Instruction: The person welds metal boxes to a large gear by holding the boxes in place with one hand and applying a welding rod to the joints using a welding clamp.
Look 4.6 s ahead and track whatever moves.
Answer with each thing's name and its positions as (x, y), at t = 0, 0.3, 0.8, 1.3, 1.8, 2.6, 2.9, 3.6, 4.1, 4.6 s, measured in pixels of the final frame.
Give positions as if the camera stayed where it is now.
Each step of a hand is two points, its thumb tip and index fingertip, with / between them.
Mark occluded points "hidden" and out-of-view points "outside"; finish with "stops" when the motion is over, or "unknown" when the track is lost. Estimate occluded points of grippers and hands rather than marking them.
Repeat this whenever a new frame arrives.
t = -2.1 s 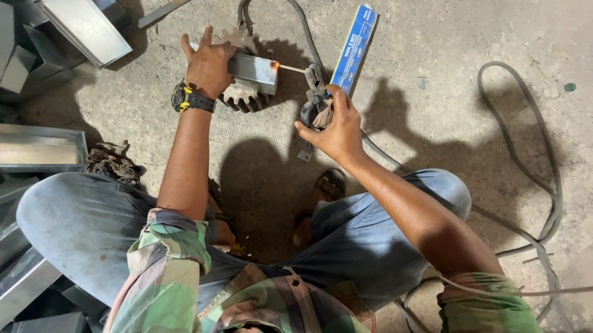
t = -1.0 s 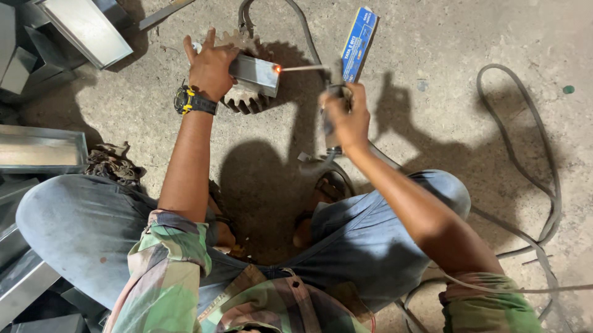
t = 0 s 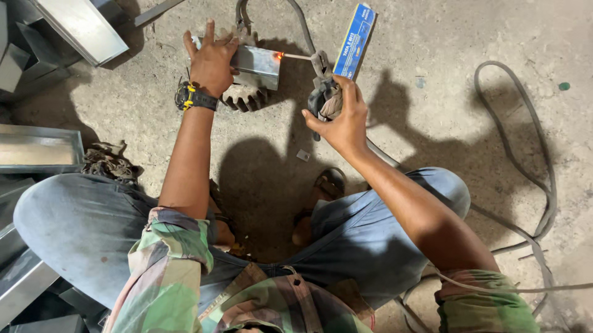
welding clamp with rod: (322, 91) (322, 90) (321, 91) (318, 92) (319, 97) (332, 81) (332, 80) (323, 87) (322, 83) (319, 84)
galvanized metal box: (238, 61) (238, 61) (237, 63) (236, 64) (235, 63) (233, 61) (222, 74) (229, 72) (236, 46) (234, 44)
left hand: (235, 73)/(237, 39) (234, 73)/(238, 39) (233, 65)/(236, 36) (229, 68)/(236, 41) (227, 69)/(232, 41) (226, 75)/(229, 48) (229, 98)/(228, 92) (215, 38)/(223, 48) (226, 38)/(227, 37) (177, 52)/(173, 57)
right hand: (306, 112)/(335, 77) (306, 112)/(334, 76) (306, 114)/(328, 78) (303, 114)/(329, 78) (302, 116)/(322, 78) (309, 96)/(344, 64) (308, 94)/(345, 65) (304, 104)/(335, 72) stops

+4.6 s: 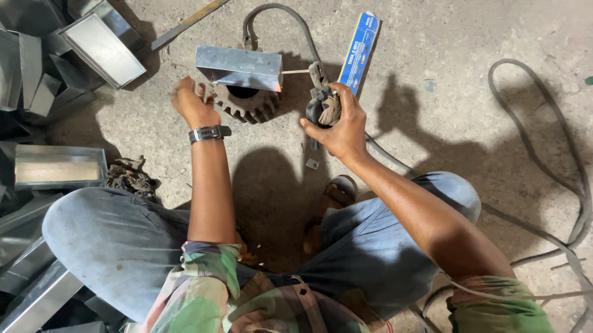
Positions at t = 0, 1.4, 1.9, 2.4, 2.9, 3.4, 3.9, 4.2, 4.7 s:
galvanized metal box: (239, 68) (239, 68) (239, 68) (229, 68) (232, 64) (235, 81) stops
left hand: (186, 76)/(183, 80) (159, 77)/(150, 73) (155, 76)/(153, 76) (188, 71)/(194, 77) (216, 46)/(209, 46) (251, 68)/(249, 65) (230, 65)/(228, 57) (194, 31)/(192, 30) (180, 23)/(177, 22)
right hand: (304, 121)/(332, 87) (309, 119)/(323, 90) (300, 119)/(324, 84) (308, 106)/(339, 77) (308, 112)/(344, 85) (301, 122)/(333, 90) (300, 125)/(329, 92) (299, 127)/(326, 93) (299, 127)/(323, 96)

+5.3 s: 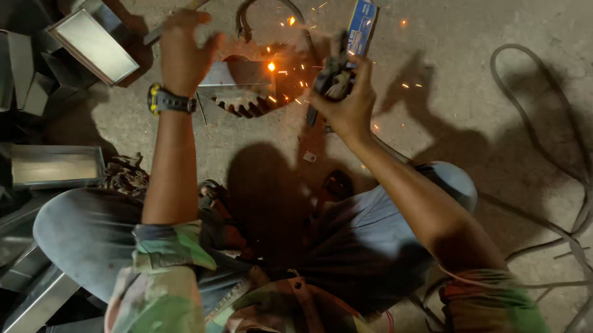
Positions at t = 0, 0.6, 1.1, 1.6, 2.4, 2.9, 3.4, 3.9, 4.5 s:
welding clamp with rod: (334, 76) (403, 54) (375, 72) (365, 74) (353, 108) (364, 97) (326, 100) (320, 96) (316, 96)
galvanized metal box: (232, 76) (235, 103) hidden hidden hidden hidden hidden hidden hidden
galvanized metal box: (95, 45) (95, 45) (95, 45) (95, 45) (95, 45) (119, 73) (182, 115) (234, 64) (243, 57)
left hand: (219, 41)/(207, 18) (222, 110)/(224, 93) outside (197, 127)/(187, 122) (149, 81)/(115, 75) (171, 89)/(158, 90) (209, 119)/(203, 118) (254, 57)/(254, 62) (197, 69)/(195, 72)
right hand: (311, 91)/(346, 62) (390, 55)/(423, 49) (361, 71)/(392, 60) (352, 71)/(385, 52) (344, 110)/(367, 83) (356, 100)/(375, 74) (308, 107)/(337, 78) (301, 105)/(336, 78) (299, 108)/(329, 77)

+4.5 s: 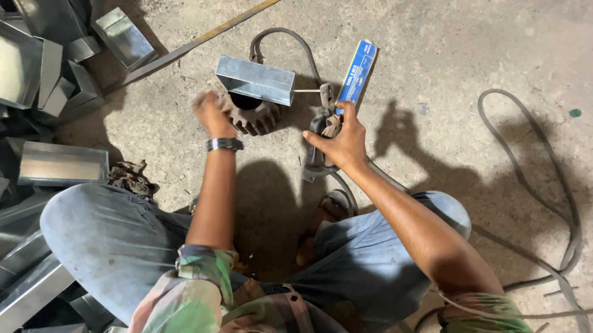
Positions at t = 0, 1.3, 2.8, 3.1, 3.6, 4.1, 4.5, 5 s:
welding clamp with rod: (323, 122) (322, 120) (331, 111) (333, 117) (327, 118) (319, 119) (319, 121) (325, 114)
galvanized metal box: (255, 80) (255, 80) (254, 79) (257, 87) (249, 94) stops
left hand: (208, 89)/(205, 92) (169, 102)/(159, 98) (238, 67)/(238, 66) (253, 62)/(247, 66) (264, 83)/(262, 73) (198, 38)/(191, 29) (192, 32)/(186, 19) (218, 41)/(208, 25)
right hand: (306, 133)/(336, 106) (304, 131)/(334, 104) (310, 122)/(347, 98) (312, 126)/(349, 101) (307, 132)/(340, 105) (301, 135)/(330, 106) (302, 137)/(327, 110) (305, 128)/(335, 101)

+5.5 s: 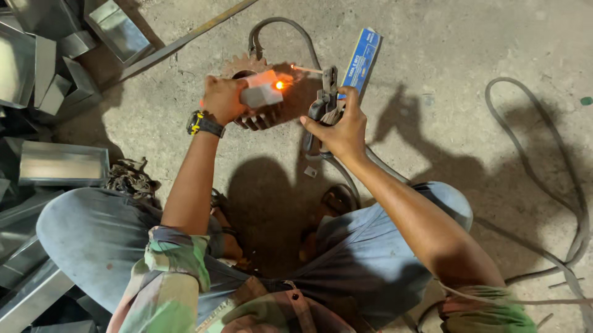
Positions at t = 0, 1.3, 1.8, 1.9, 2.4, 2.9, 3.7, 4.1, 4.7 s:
welding clamp with rod: (324, 106) (314, 112) (311, 111) (310, 112) (312, 113) (314, 115) (306, 102) (310, 106) (318, 113)
galvanized metal box: (245, 92) (238, 76) (229, 79) (229, 79) (229, 79) (229, 79) (229, 79) (230, 78) (232, 96)
left hand: (251, 112)/(246, 93) (193, 70)/(195, 83) (139, 78)/(136, 80) (138, 79)/(137, 80) (140, 79)/(141, 77) (141, 79)/(141, 78) (152, 83)/(156, 82) (191, 79)/(196, 81) (239, 73)/(236, 71)
right hand: (304, 119)/(337, 92) (295, 127)/(325, 95) (294, 127)/(323, 95) (293, 127)/(322, 95) (295, 129)/(320, 98) (299, 130)/(317, 101) (291, 121)/(313, 89) (291, 120)/(319, 93) (300, 125)/(332, 97)

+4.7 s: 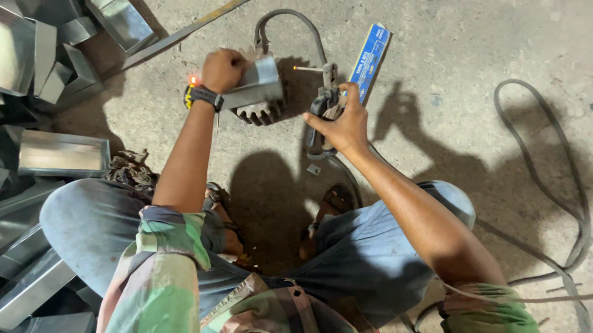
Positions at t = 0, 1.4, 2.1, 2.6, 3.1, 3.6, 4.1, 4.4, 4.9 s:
welding clamp with rod: (325, 104) (314, 107) (319, 98) (310, 110) (310, 107) (309, 108) (309, 103) (339, 84) (394, 90)
galvanized metal box: (239, 85) (236, 89) (236, 89) (236, 89) (236, 89) (236, 89) (236, 89) (237, 92) (252, 93)
left hand: (246, 62)/(243, 61) (191, 30)/(181, 18) (210, 48)/(204, 26) (199, 46)/(203, 34) (185, 34)/(186, 28) (185, 35)/(184, 24) (187, 36)/(186, 30) (240, 92)/(233, 58) (245, 89)/(248, 73)
right hand: (306, 115)/(339, 87) (299, 126)/(318, 97) (304, 111)/(332, 81) (296, 126)/(321, 92) (294, 126)/(320, 91) (293, 127)/(319, 92) (301, 113)/(319, 91) (319, 94)/(359, 69) (377, 90)/(414, 75)

